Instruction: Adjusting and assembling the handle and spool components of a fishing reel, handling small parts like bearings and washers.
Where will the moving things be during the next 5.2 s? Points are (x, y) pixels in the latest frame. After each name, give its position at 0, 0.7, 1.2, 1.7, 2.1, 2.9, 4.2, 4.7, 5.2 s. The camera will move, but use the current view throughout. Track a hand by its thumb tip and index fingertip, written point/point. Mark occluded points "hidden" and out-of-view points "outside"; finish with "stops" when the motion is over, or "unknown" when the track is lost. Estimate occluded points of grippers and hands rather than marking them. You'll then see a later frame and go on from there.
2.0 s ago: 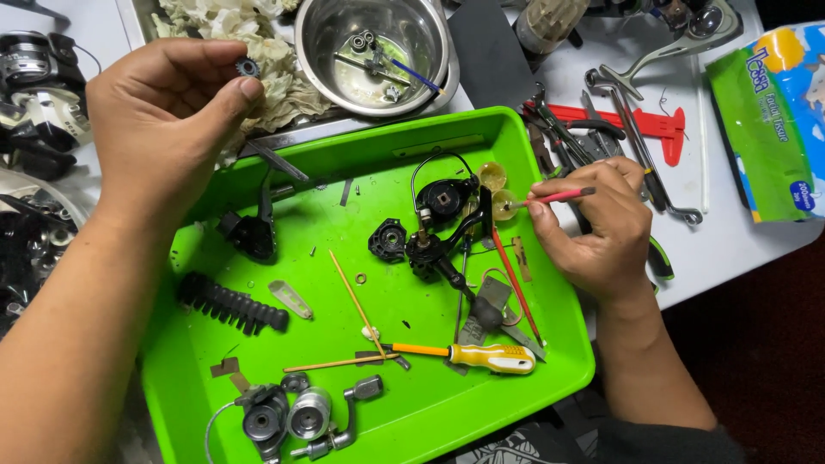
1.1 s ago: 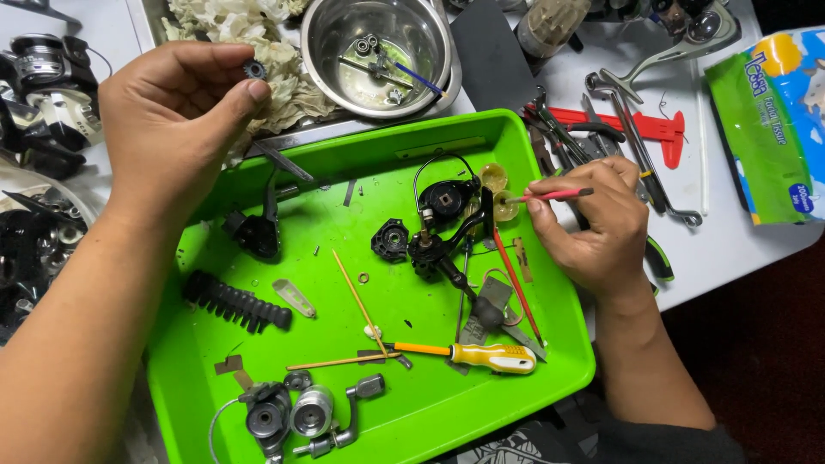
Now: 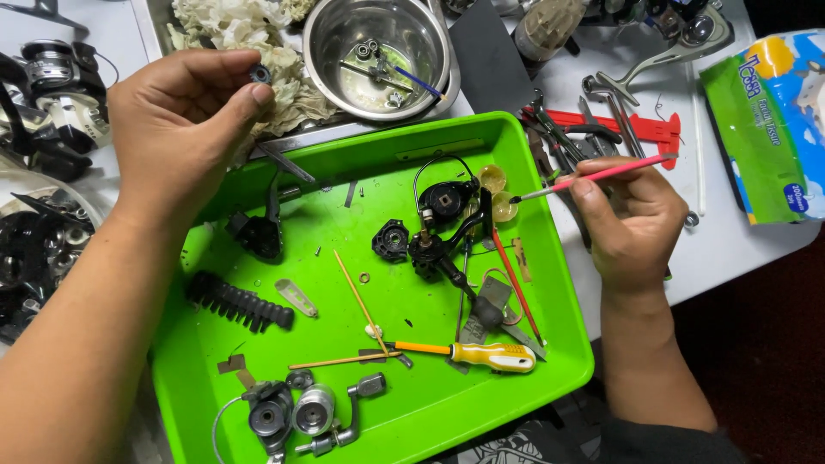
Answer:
small metal ball bearing: (260, 75) (264, 80) (276, 83) (281, 90) (281, 89) (281, 91) (271, 92) (274, 99) (279, 93)
small pink-handled brush: (596, 177) outside (389, 15) (374, 31) (372, 30) (372, 40) (357, 38) (291, 50) (293, 41)
left hand: (267, 88)/(254, 60) (268, 103)/(257, 61) (275, 103)/(270, 66) (277, 105)/(276, 69) (278, 106)/(273, 70) (283, 109)/(273, 74) (284, 112)/(262, 76) (293, 116)/(277, 90) (279, 112)/(271, 77)
right hand: (578, 180)/(584, 167) outside (395, 9)/outside (376, 28)/(377, 9) (374, 31)/(378, 11) (368, 41)/(377, 26) (347, 58)/(363, 26) (257, 117)/(283, 41) (267, 101)/(280, 36)

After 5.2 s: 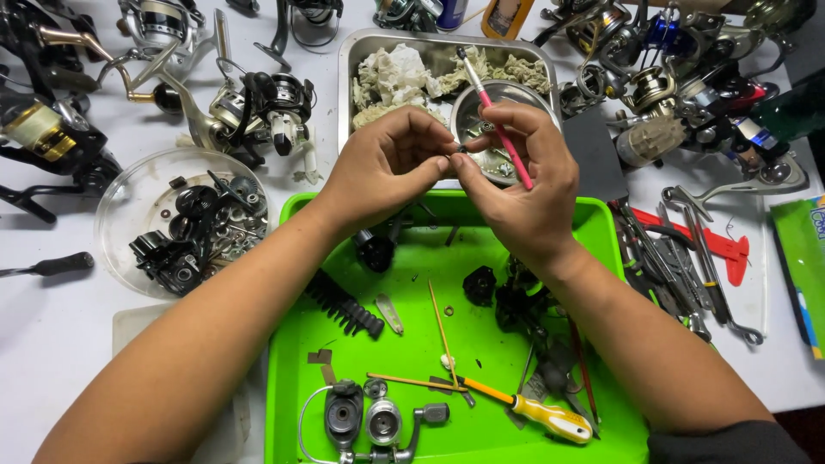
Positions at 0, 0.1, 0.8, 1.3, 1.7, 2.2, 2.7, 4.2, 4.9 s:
small metal ball bearing: (462, 150) (463, 148) (455, 157) (438, 130) (432, 122) (434, 123) (438, 128) stops
small pink-handled brush: (495, 119) (497, 117) (474, 129) (549, 101) (535, 124) (523, 121) (529, 127) (534, 135) (525, 153)
left hand: (450, 162)/(454, 136) (448, 153)/(452, 129) (447, 157)/(444, 131) (425, 126)/(425, 107) (419, 122)/(423, 99) (423, 124)/(426, 100) (427, 122)/(428, 105) stops
right hand: (455, 153)/(489, 114) (457, 154)/(492, 117) (450, 166)/(470, 134) (546, 126)/(554, 98) (545, 133)/(539, 117) (535, 125)/(529, 110) (533, 137)/(538, 119) (522, 140)/(539, 135) (503, 156)/(517, 151)

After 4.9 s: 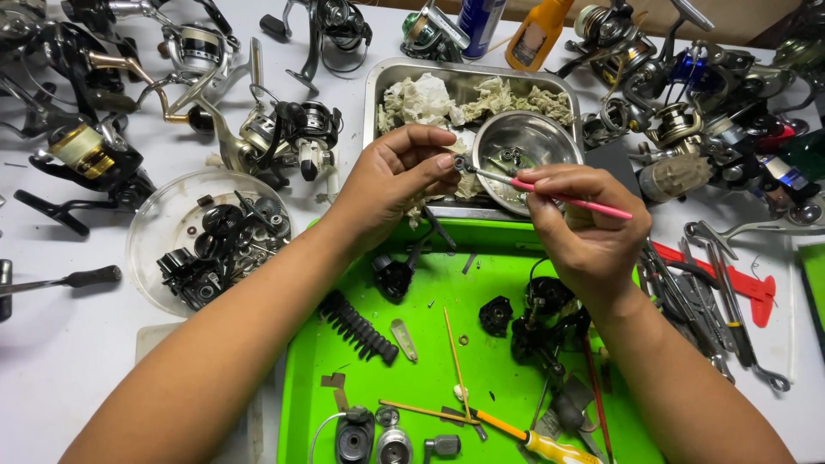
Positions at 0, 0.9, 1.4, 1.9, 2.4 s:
right hand: (525, 194)/(541, 189) (528, 192)/(542, 187) (517, 198)/(529, 202) (513, 198)/(523, 206) (516, 195)/(529, 201)

